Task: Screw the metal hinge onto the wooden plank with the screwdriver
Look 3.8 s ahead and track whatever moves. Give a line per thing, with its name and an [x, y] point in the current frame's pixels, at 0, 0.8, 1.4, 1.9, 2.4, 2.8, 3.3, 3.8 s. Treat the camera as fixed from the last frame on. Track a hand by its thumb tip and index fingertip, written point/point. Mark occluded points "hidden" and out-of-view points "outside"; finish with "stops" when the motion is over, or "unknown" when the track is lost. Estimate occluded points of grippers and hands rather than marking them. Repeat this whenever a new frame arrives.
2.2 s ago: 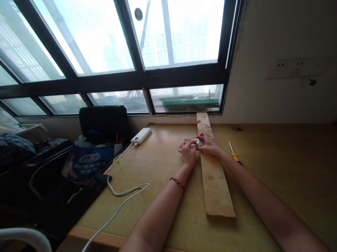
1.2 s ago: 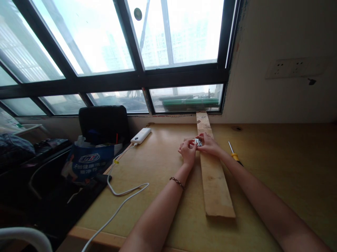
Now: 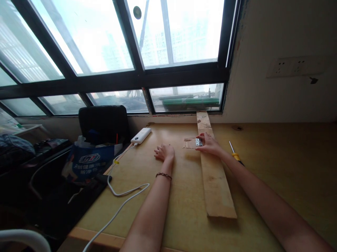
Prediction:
left hand: [169, 146]/[167, 147] [196, 142]/[199, 140] [198, 142]/[199, 141] stops
right hand: [196, 149]/[198, 138] [197, 149]/[198, 137] [197, 148]/[198, 137] [197, 148]/[199, 137] [197, 147]/[199, 134] [197, 147]/[199, 135] [198, 148]/[198, 135] [198, 141]/[197, 132]

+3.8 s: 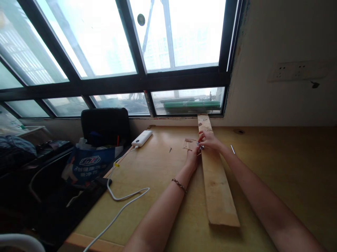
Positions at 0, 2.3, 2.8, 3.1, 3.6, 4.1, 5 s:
small wooden block: [190, 144] hidden [183, 144] [155, 144] [161, 149] [168, 150] [169, 152]
small dark screw: [171, 150] [171, 150] [171, 150] [171, 150] [171, 150] [171, 150] [177, 154]
right hand: [200, 144]/[198, 136] [162, 137]/[164, 142] [243, 169]/[243, 167] [256, 174]/[255, 172] [256, 174]/[255, 173] [257, 174]/[255, 172] [253, 174]/[254, 173]

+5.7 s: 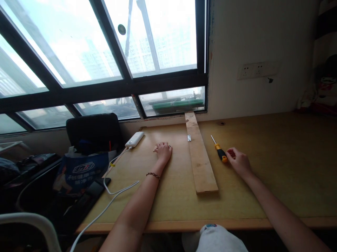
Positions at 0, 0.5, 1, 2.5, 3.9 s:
yellow and black screwdriver: [219, 150] [220, 149] [229, 123] [192, 120] [195, 118]
left hand: [171, 147]/[169, 146] [183, 141]/[182, 141] [189, 137]/[190, 137] stops
right hand: [227, 153]/[227, 153] [223, 158]/[219, 152] [233, 123]/[236, 120] [187, 120]/[191, 114] [189, 118]/[195, 114]

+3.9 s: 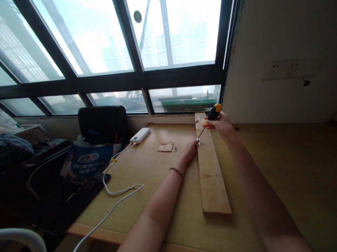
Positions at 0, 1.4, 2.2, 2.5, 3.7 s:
yellow and black screwdriver: [209, 120] [208, 123] [209, 122] [209, 122] [232, 150]
right hand: [203, 119]/[210, 116] [203, 121]/[211, 117] [203, 126]/[207, 121] [202, 122]/[210, 118] [225, 144]/[228, 142]

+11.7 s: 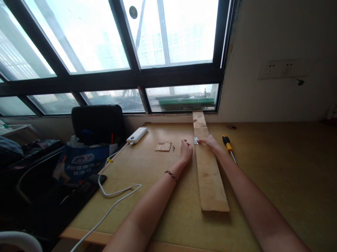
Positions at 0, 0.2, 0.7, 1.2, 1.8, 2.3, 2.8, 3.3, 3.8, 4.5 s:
left hand: [191, 146]/[188, 142] [191, 146]/[190, 142] [185, 148]/[185, 146] [180, 149]/[180, 149] [178, 148]/[176, 147] [172, 147]/[168, 144] [170, 148]/[166, 144] [170, 148]/[166, 144] [183, 147]/[182, 141] [194, 148]/[194, 142]

